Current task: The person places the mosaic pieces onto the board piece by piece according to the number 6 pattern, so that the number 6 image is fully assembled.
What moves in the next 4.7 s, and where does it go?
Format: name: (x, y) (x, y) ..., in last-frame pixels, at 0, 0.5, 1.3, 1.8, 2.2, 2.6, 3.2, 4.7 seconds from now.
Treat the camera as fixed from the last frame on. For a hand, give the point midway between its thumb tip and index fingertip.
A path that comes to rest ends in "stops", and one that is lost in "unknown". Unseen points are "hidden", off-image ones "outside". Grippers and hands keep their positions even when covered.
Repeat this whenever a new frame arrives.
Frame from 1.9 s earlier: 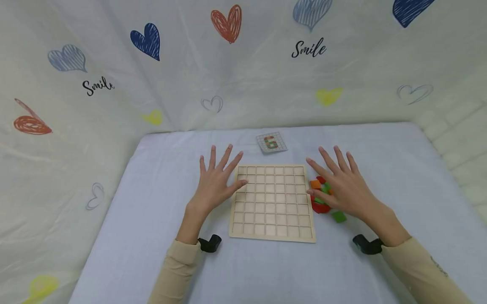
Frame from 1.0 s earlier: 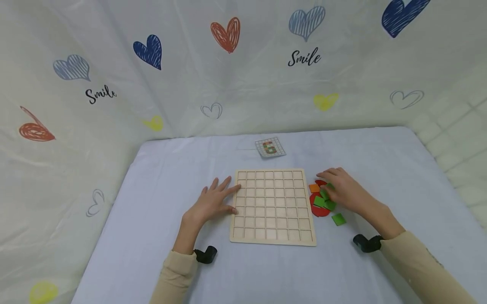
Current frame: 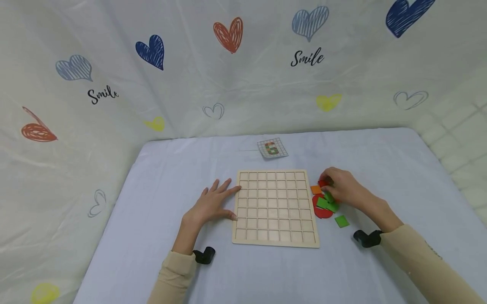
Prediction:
red quarter-circle tile: (323, 182) (321, 181) (311, 179) (298, 180) (290, 181) (283, 183) stops
right hand: (328, 186) (327, 186) (317, 179) (304, 178) (296, 179) (288, 180) (284, 182) (306, 184)

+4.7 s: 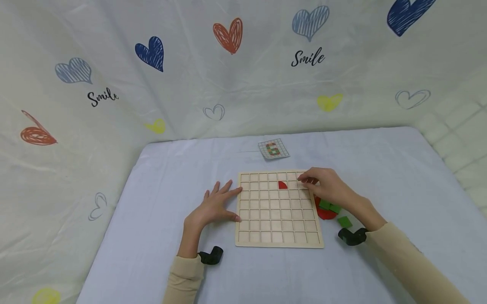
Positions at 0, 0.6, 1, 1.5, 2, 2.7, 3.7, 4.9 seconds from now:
orange square tile: (316, 191) (316, 191) (316, 190) (318, 186) (315, 184) (302, 181) (285, 182) (273, 185)
right hand: (308, 184) (323, 191) (322, 193) (321, 189) (321, 185) (310, 181) (293, 183) (279, 186)

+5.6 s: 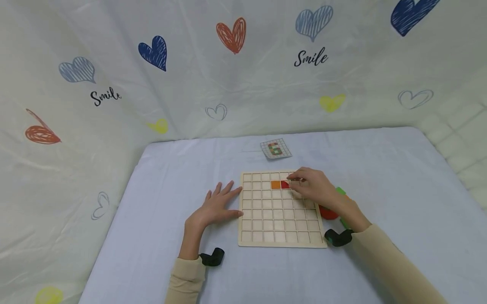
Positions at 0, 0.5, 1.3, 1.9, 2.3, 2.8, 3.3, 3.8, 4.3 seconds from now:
red quarter-circle tile: (324, 197) (324, 197) (324, 197) (325, 198) (324, 197) (324, 196) (324, 194) (319, 191) (311, 187)
right hand: (296, 183) (310, 185) (331, 190) (331, 200) (330, 199) (329, 198) (329, 198) (325, 195) (317, 190)

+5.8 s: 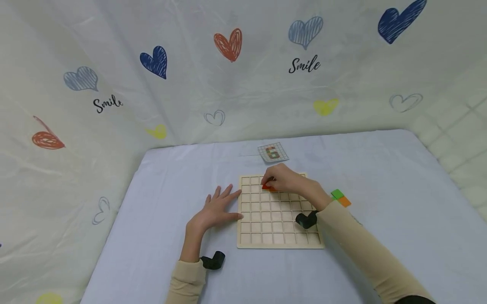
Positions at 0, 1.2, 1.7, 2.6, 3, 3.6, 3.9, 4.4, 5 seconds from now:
right hand: (271, 186) (267, 189) (269, 187) (296, 192) (314, 199) (327, 208) stops

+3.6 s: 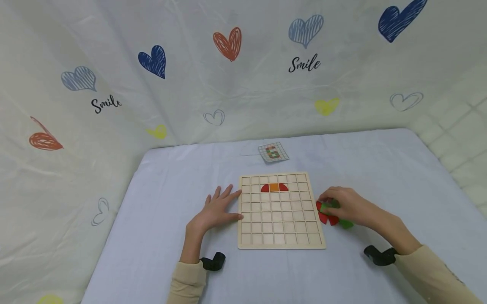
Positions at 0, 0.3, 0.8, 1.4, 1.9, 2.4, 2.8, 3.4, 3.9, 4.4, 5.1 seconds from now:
green square tile: (325, 209) (324, 207) (323, 206) (320, 206) (317, 203) (307, 199) (297, 196) (283, 196) (272, 195) (266, 196) (265, 197)
right hand: (328, 208) (328, 209) (328, 209) (327, 208) (324, 205) (314, 201) (304, 197) (289, 197) (278, 198) (271, 199) (269, 199)

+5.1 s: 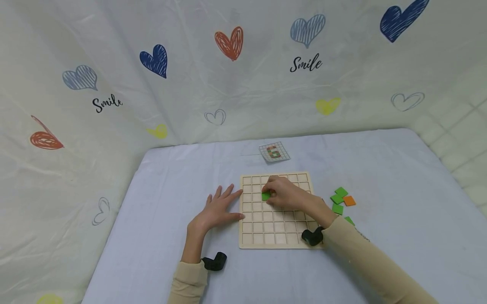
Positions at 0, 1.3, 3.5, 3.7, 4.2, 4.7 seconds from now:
orange square tile: (349, 201) (349, 201) (347, 201) (343, 199) (330, 198) (317, 199)
right hand: (271, 199) (313, 205) (351, 203) (347, 202) (337, 201) (324, 202)

